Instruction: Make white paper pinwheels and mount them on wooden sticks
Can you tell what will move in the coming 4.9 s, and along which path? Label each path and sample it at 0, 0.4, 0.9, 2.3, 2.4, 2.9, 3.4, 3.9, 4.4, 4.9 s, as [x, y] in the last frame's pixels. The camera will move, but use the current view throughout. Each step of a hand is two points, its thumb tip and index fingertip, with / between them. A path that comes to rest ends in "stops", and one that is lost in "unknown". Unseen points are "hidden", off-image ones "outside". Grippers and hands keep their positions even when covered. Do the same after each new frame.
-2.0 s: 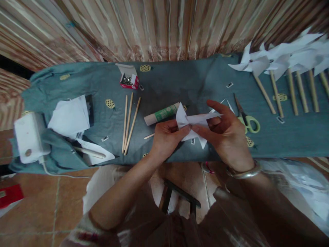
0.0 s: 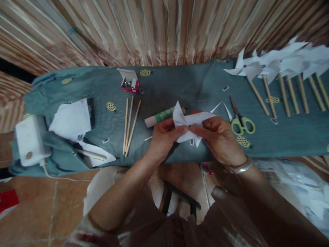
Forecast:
white paper pinwheel: [189, 125] [188, 125] [189, 125] [210, 127] [217, 126] [214, 146] [215, 146] [222, 145] [221, 148] [221, 150]
wooden stick: [149, 139] [149, 139] [149, 139] [149, 139] [149, 139] [182, 125] [200, 135] [200, 141] [195, 132] [199, 151]
left hand: [193, 128]/[188, 122] [194, 128]/[189, 123] [194, 128]/[189, 123] [177, 116]/[182, 118] [178, 122]/[182, 121] [181, 126]/[184, 125] [194, 138]/[196, 143] [201, 143]/[195, 159] [196, 137]/[195, 141] [207, 150]/[194, 161]
right hand: [190, 126]/[192, 118] [189, 127]/[189, 119] [190, 127]/[191, 118] [213, 129]/[217, 125] [219, 128]/[220, 122] [219, 149]/[220, 135] [231, 151]/[231, 143] [239, 151]/[244, 141] [235, 154]/[245, 142] [235, 156]/[246, 144]

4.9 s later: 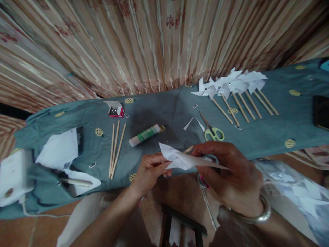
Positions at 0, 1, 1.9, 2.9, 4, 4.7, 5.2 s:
white paper pinwheel: [182, 160] [183, 150] [182, 159] [184, 157] [181, 140] [180, 139] [179, 139]
wooden stick: [172, 163] [161, 147] [172, 165] [174, 164] hidden hidden hidden
left hand: [176, 161]/[171, 174] [166, 148]/[168, 147] [180, 164]/[178, 174] [181, 169]/[180, 171] [177, 155]/[178, 163] stops
right hand: [196, 163]/[196, 152] [186, 151]/[187, 142] [195, 161]/[194, 152] [196, 157]/[198, 148] [182, 143]/[185, 137] [181, 140]/[182, 132] [181, 139]/[182, 132]

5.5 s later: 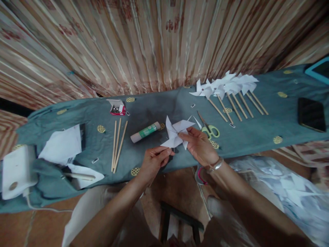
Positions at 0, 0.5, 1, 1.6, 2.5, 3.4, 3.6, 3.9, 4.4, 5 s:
white paper pinwheel: [177, 134] [178, 127] [173, 120] [170, 118] [174, 119] [177, 121] [177, 122] [176, 122] [174, 122] [169, 136]
wooden stick: hidden [168, 150] [160, 151] [159, 150] [161, 150] [163, 147] [164, 147] [163, 145] [166, 136] [169, 125]
metal thumbtack: hidden hidden [173, 120] [171, 118] [175, 119] [177, 122] [178, 122] [176, 126] [173, 131] [170, 137]
left hand: [174, 148]/[175, 154] [174, 148]/[174, 146] [169, 142]/[168, 140] [168, 140]/[166, 138] [170, 141]/[169, 139] [170, 143]/[170, 141] [170, 143]/[171, 142] [168, 142]/[169, 141] [162, 138]/[165, 138] [171, 138]/[171, 138]
right hand: [179, 134]/[180, 128] [181, 128]/[184, 124] [185, 124]/[185, 126] [175, 131]/[175, 133] [189, 117]/[192, 120] [188, 117]/[185, 121] [180, 124]/[183, 124] [177, 124]/[180, 125] [175, 123]/[178, 128] [168, 139]/[167, 138]

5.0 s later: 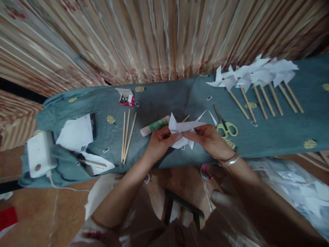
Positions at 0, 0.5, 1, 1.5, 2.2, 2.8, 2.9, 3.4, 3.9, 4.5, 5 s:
white paper pinwheel: [181, 132] [178, 130] [177, 128] [176, 129] [178, 131] [177, 132] [177, 132] [182, 134] [189, 141] [193, 147] [194, 145]
metal thumbtack: [182, 133] [178, 131] [178, 131] [178, 131] [180, 133] [180, 134] [180, 134] [205, 128] hidden hidden hidden
left hand: [183, 134]/[182, 133] [178, 131]/[178, 131] [178, 130]/[178, 130] [179, 131]/[179, 130] [180, 133]/[180, 134] [181, 134]/[180, 136] [181, 134]/[180, 135] [182, 136]/[180, 139] [190, 143]/[187, 146] [188, 151]/[185, 140] [185, 148]/[189, 148]
right hand: [181, 136]/[179, 133] [184, 128]/[188, 121] [183, 132]/[181, 133] [180, 132]/[181, 133] [180, 133]/[182, 136] [181, 133]/[183, 137] [181, 133]/[182, 137] [208, 129]/[210, 132] [206, 132]/[205, 127] [198, 147]/[197, 128] [204, 146]/[203, 137]

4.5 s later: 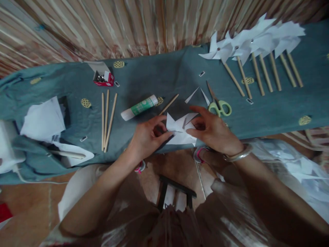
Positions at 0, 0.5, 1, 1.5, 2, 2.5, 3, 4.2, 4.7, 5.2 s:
white paper pinwheel: [180, 130] [182, 128] [182, 127] [180, 128] [180, 128] [180, 128] [179, 131] [184, 131] [186, 130] [188, 131]
green and white glue stick: [140, 108] [140, 108] [140, 108] [140, 108] [178, 117] [222, 104] [198, 117] [191, 125] [195, 120] [190, 119]
white glue stick cap: [126, 115] [126, 115] [126, 115] [136, 121] [153, 132] [144, 120] [141, 124] stops
left hand: [174, 134]/[172, 123] [173, 132]/[177, 132] [174, 132]/[179, 133] [139, 114]/[136, 103] [169, 126]/[170, 131] [155, 122]/[158, 114] [170, 135]/[173, 129] [183, 149]/[183, 137] stops
right hand: [186, 130]/[186, 109] [193, 128]/[192, 119] [189, 126]/[185, 129] [189, 112]/[184, 108] [168, 127]/[166, 120] [209, 104]/[205, 109] [183, 126]/[186, 120] [182, 133]/[178, 124] [181, 129]/[186, 124] [179, 132]/[177, 124]

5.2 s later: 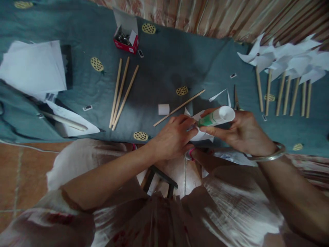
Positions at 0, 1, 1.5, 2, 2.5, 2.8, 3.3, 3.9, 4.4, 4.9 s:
green and white glue stick: [215, 118] [227, 117] [250, 108] [219, 102] [201, 100] [199, 101] [191, 105] [170, 93] stops
white glue stick cap: [163, 109] [163, 109] [163, 109] [161, 108] [170, 105] [171, 105] [169, 108] [159, 103] [152, 99] [152, 99]
left hand: [194, 145]/[196, 133] [192, 147]/[195, 134] [198, 142]/[200, 126] [163, 113]/[165, 105] [176, 113]/[175, 100] [177, 114]/[176, 99] [181, 114]/[178, 101] [171, 112]/[175, 97] [193, 128]/[194, 127] [195, 124]/[193, 126]
right hand: [200, 129]/[199, 119] [208, 122]/[212, 122] [257, 101]/[250, 104] [233, 97]/[226, 100] [216, 97]/[212, 100] [212, 99]/[210, 101] [205, 102]/[199, 101] [218, 140]/[212, 133] [211, 138]/[204, 135] [210, 136]/[202, 135]

